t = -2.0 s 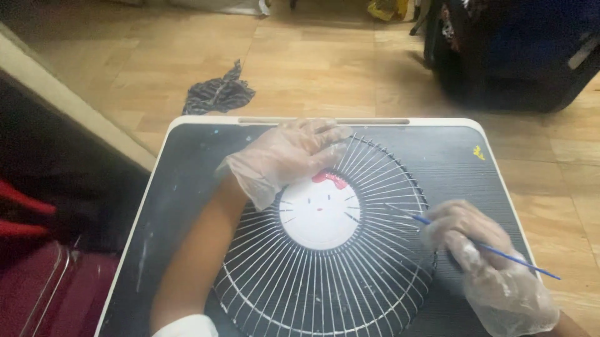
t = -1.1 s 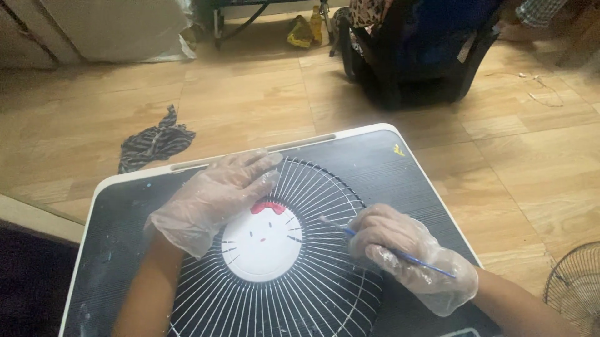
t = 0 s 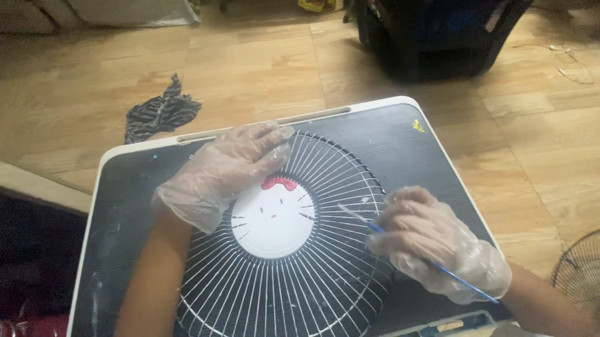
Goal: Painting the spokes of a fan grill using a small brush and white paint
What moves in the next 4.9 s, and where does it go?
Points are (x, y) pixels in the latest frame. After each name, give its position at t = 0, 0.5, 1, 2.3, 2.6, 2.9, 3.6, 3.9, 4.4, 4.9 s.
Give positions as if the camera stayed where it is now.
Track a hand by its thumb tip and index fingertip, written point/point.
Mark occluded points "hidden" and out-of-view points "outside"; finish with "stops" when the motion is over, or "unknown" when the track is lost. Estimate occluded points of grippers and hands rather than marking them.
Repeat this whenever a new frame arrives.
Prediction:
thin blue paintbrush: (418, 254) (414, 251) (401, 235) (413, 242) (420, 281) (392, 272) (406, 267) (406, 270) (420, 266) (412, 260)
left hand: (287, 154)/(288, 131) (286, 153)/(288, 131) (301, 151)/(309, 129) (289, 157)/(297, 128) (293, 152)/(297, 126) (293, 155)/(297, 127) (287, 166)/(299, 138) (289, 151)/(296, 128) stops
right hand: (385, 264)/(369, 254) (388, 254)/(362, 232) (365, 228)/(358, 214) (374, 236)/(366, 214) (370, 269)/(359, 249) (359, 257)/(344, 240) (366, 253)/(351, 240) (367, 256)/(355, 242) (374, 254)/(363, 249) (370, 251)/(355, 238)

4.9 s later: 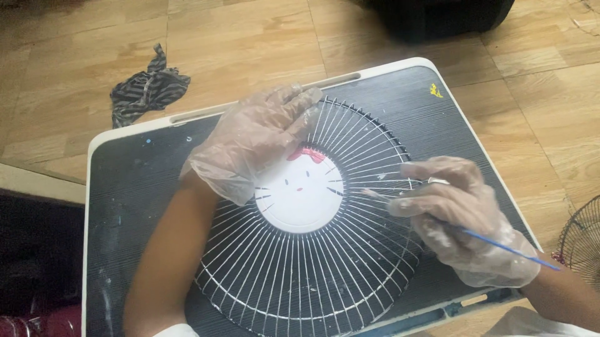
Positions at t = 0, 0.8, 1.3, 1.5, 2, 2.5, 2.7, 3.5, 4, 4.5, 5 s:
thin blue paintbrush: (460, 229) (454, 234) (469, 238) (491, 244) (495, 210) (497, 196) (497, 201) (435, 208) (429, 224) (437, 198) (488, 195)
left hand: (314, 123)/(316, 96) (312, 136)/(318, 104) (313, 133)/(317, 99) (312, 138)/(319, 103) (323, 123)/(332, 100) (325, 129)/(322, 93) (294, 143)/(324, 102) (318, 121)/(316, 91) (312, 138)/(321, 100) (314, 124)/(316, 94) (312, 121)/(312, 91)
right hand: (412, 222)/(395, 209) (414, 227)/(396, 217) (412, 227)/(398, 213) (426, 226)/(413, 219) (439, 212)/(417, 201) (449, 202)/(426, 203) (445, 209)/(425, 200) (426, 208)/(416, 199) (403, 212)/(403, 216) (400, 211)/(406, 211) (439, 204)/(440, 202)

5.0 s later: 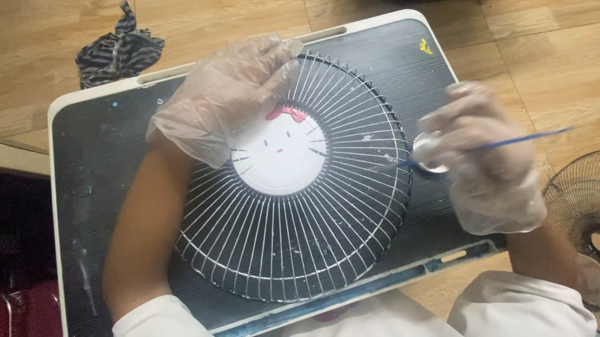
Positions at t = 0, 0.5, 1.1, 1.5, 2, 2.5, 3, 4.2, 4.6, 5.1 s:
thin blue paintbrush: (473, 149) (479, 113) (473, 145) (466, 156) (434, 186) (439, 174) (447, 166) (445, 174) (443, 166) (437, 155)
right hand: (424, 160)/(425, 158) (453, 122)/(449, 114) (447, 149)/(443, 133) (437, 168)/(436, 163) (411, 179)/(407, 171) (416, 168)/(416, 170) (426, 165)/(428, 158) (424, 171)/(423, 165) (414, 164)/(419, 160) (409, 159)/(406, 170)

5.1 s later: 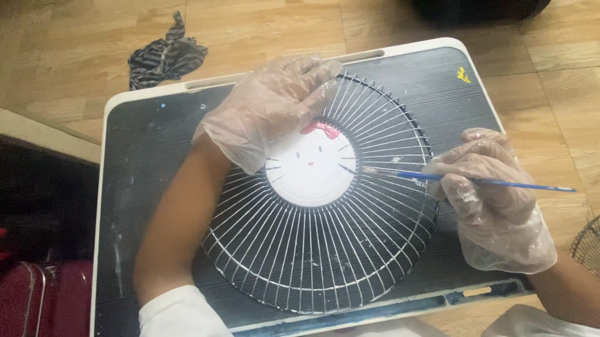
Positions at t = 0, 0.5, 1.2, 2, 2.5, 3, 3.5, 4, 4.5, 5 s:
thin blue paintbrush: (469, 180) (471, 191) (515, 181) (503, 179) (497, 181) (506, 164) (510, 142) (495, 148) (489, 173) (401, 195)
left hand: (333, 93)/(333, 66) (333, 95)/(334, 66) (336, 95)/(336, 66) (337, 93)/(336, 64) (337, 91)/(337, 63) (339, 90)/(338, 62) (314, 113)/(341, 75) (332, 92)/(333, 64) (331, 96)/(335, 72) (330, 101)/(336, 74)
right hand: (440, 181)/(435, 192) (442, 185)/(439, 193) (492, 188)/(486, 175) (477, 204)/(468, 184) (480, 175)/(467, 183) (490, 163)/(479, 168) (487, 141)/(478, 147) (498, 153)/(479, 154) (485, 187)/(461, 163) (383, 198)/(355, 192)

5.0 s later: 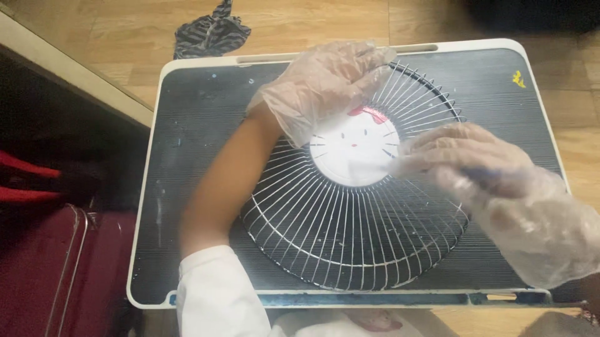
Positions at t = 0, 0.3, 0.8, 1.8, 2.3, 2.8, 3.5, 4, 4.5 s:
thin blue paintbrush: (455, 173) (435, 159) (454, 150) (454, 144) (486, 141) (473, 149) (513, 157) (504, 157) (525, 155)
left hand: (385, 80)/(392, 56) (385, 77)/(391, 53) (387, 77)/(391, 52) (385, 82)/(391, 58) (381, 78)/(394, 66) (389, 72)/(391, 52) (379, 78)/(385, 53) (382, 70)/(381, 48) (384, 57)/(385, 64)
right hand: (435, 175)/(405, 167) (424, 160)/(407, 155) (441, 167)/(416, 145) (452, 145)/(437, 153) (470, 162)/(443, 138) (453, 171)/(444, 139) (477, 173)/(454, 169) (468, 178)/(459, 167) (480, 172)/(473, 154)

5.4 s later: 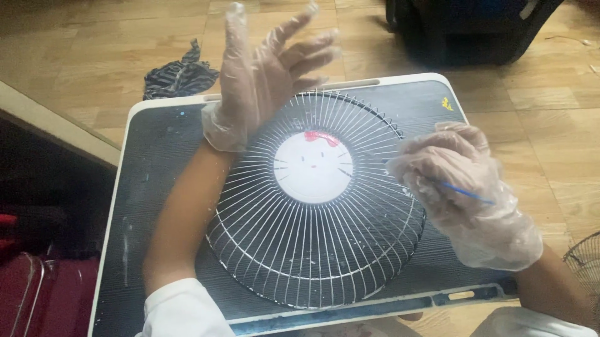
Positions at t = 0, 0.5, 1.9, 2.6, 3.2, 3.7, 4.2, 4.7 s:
thin blue paintbrush: (436, 183) (420, 201) (448, 238) (593, 131) (520, 129) (508, 132) (525, 129) (513, 131)
left hand: (225, 18)/(305, 19) (192, 36)/outside (375, 160)/(381, 47) (373, 135)/(356, 141) (391, 142)/(340, 166) (389, 143)/(338, 166) (393, 145)/(338, 166) (394, 148)/(341, 168)
right hand: (408, 178)/(398, 176) (394, 200)/(395, 203) (451, 213)/(437, 214) (571, 120)/(546, 138) (498, 123)/(491, 142) (488, 125)/(485, 146) (499, 124)/(493, 143) (488, 124)/(489, 146)

